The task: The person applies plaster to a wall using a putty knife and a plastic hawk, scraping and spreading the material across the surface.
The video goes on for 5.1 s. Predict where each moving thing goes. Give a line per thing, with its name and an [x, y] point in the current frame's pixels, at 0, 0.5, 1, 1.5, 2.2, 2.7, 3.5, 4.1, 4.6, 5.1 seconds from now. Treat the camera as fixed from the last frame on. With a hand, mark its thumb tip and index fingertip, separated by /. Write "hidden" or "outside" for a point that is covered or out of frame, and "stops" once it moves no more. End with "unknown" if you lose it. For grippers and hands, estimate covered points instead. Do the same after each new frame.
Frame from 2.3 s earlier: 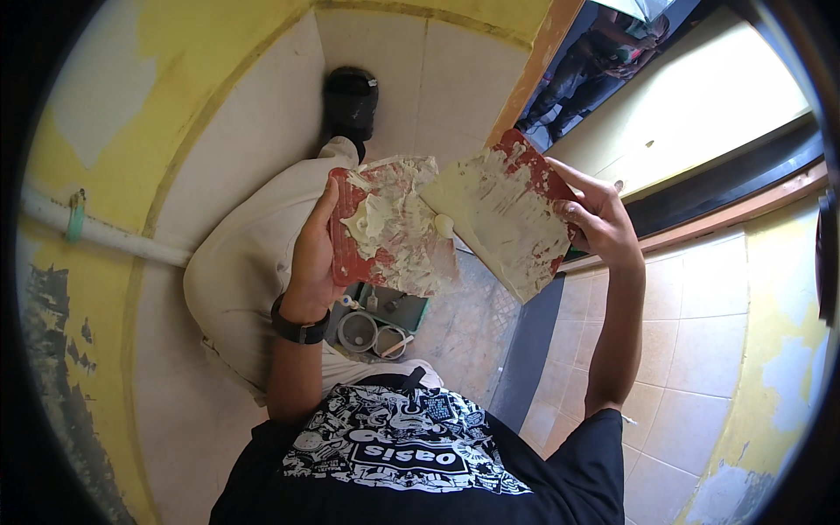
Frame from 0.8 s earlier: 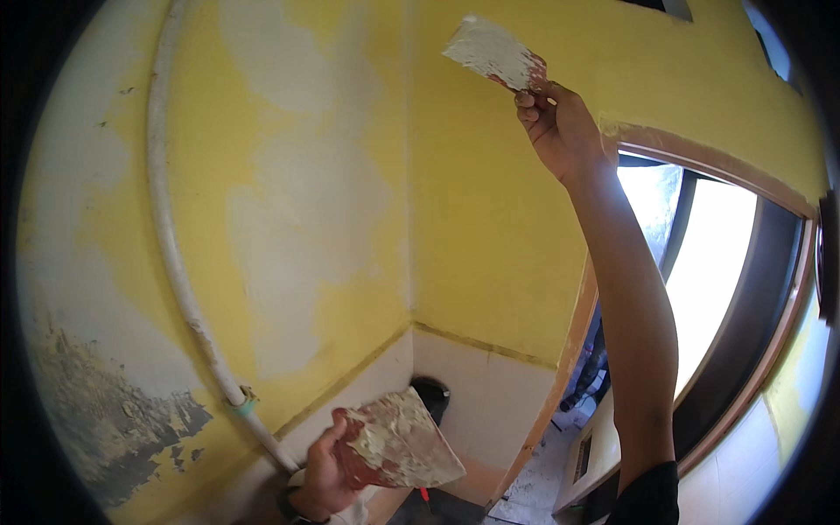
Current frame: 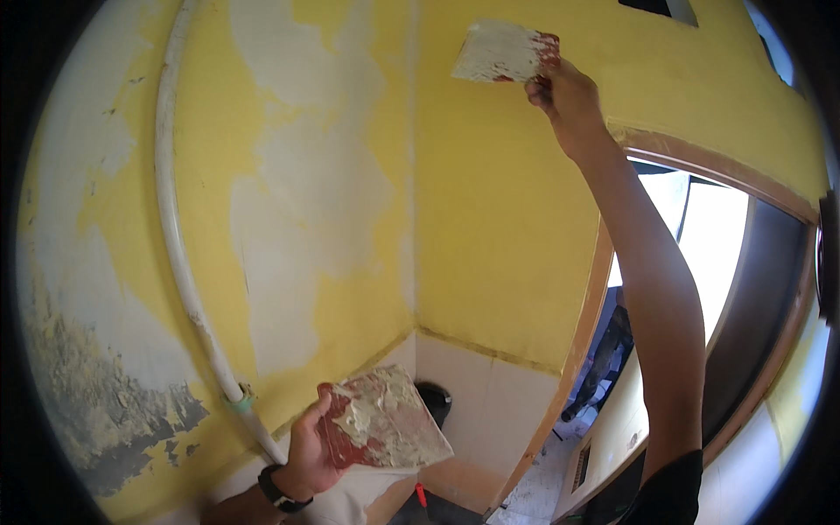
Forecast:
red plaster-covered scraper: [383, 420] [386, 422] [393, 419] [406, 422] [414, 418] [413, 418] [420, 422] [416, 427] [386, 427] [386, 422]
red plaster-covered scraper: [505, 52] outside [424, 2] [417, 10] [427, 7] outside [433, 0] [453, 7] [521, 307] [520, 435]
left hand: [330, 390]/[355, 389] [339, 411]/[367, 414] [354, 412]/[383, 415] [374, 411]/[398, 411] [366, 409]/[393, 410] [367, 411]/[395, 411] [369, 413]/[399, 413] [369, 414]/[394, 420] [343, 402]/[367, 394] [343, 393]/[362, 388]
right hand: [547, 66]/[535, 66] outside outside outside outside outside outside outside [548, 363]/[554, 335] [508, 498]/[541, 471]

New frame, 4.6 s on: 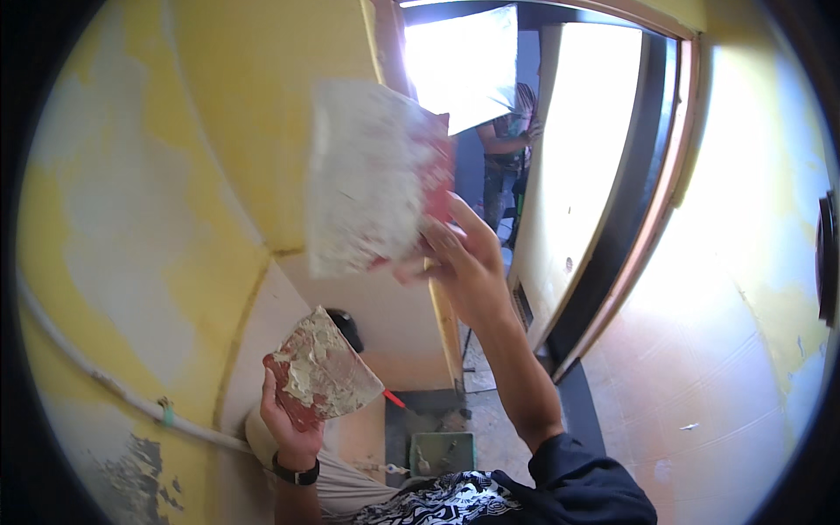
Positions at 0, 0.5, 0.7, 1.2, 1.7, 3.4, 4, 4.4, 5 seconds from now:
red plaster-covered scraper: [319, 370] [316, 365] [293, 370] [249, 380] [230, 416] [171, 414] [191, 396] [237, 447] [191, 409]
red plaster-covered scraper: [378, 177] [446, 310] [402, 334] [338, 378] [321, 367] [451, 394] [392, 346] [391, 419] [263, 348]
left hand: [268, 371]/[282, 349] [263, 362]/[275, 345] [244, 359]/[265, 343] [210, 381]/[222, 362] [191, 416]/[200, 397] [113, 395]/[131, 374] [141, 380]/[159, 361] [189, 428]/[207, 409] [149, 401]/[164, 382]
right hand: [434, 223]/[428, 192] [473, 378]/[488, 337] [432, 393]/[438, 368] [383, 399]/[363, 381] [368, 367]/[361, 335] [478, 402]/[465, 370] [423, 360]/[414, 325] [441, 438]/[437, 397] [288, 309]/[272, 266]

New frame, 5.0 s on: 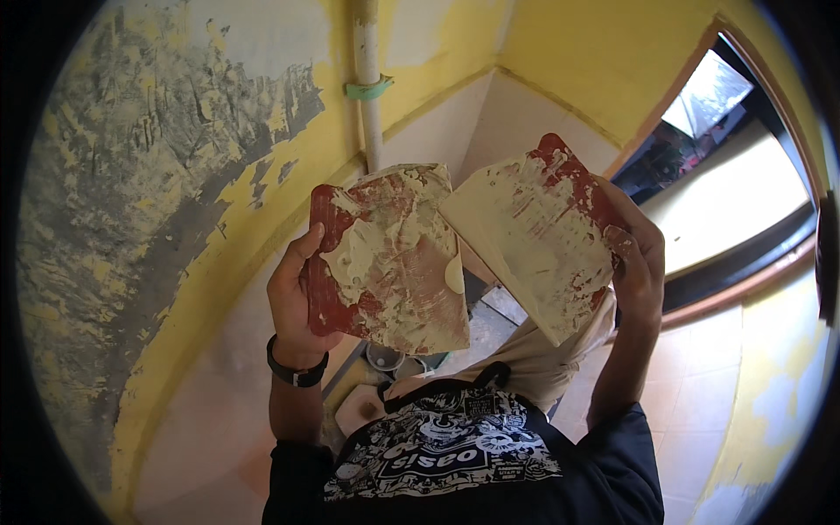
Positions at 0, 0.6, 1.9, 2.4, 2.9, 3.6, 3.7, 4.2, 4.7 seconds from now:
red plaster-covered scraper: [388, 260] [402, 280] [401, 254] [443, 203] [410, 201] [381, 236] [369, 223] [359, 250] [313, 254]
red plaster-covered scraper: [535, 236] [539, 331] hidden hidden hidden hidden hidden [621, 265] [485, 362]
left hand: [310, 230]/[343, 208] [350, 241]/[391, 227] [238, 234]/[267, 226] [258, 155]/[292, 151] [268, 156]/[307, 149] [325, 172]/[373, 166] [320, 185]/[371, 176] [272, 221]/[329, 196] [237, 217]/[292, 197]
right hand: [611, 232]/[598, 181] [612, 326]/[602, 276] unknown

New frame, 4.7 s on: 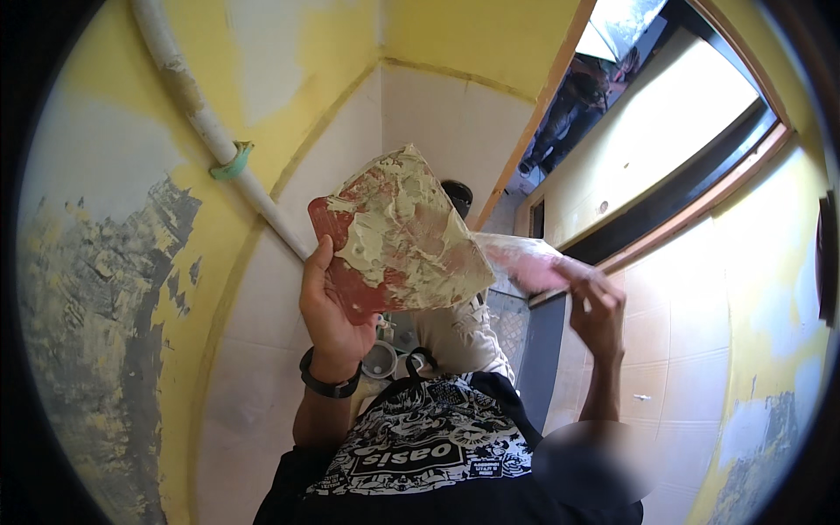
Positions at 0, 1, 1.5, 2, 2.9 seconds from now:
red plaster-covered scraper: [398, 236] [373, 252] [373, 228] [365, 222] [347, 184]
red plaster-covered scraper: [521, 262] [458, 241] [454, 266] [436, 273] [414, 245]
left hand: [323, 241]/[358, 208] [344, 241]/[380, 223] [367, 260]/[398, 238] [357, 283]/[406, 249] [367, 258]/[383, 238]
right hand: [578, 281]/[561, 263] [512, 238]/[513, 197] [500, 271]/[507, 237] [480, 280]/[487, 253] [461, 261]/[466, 232]

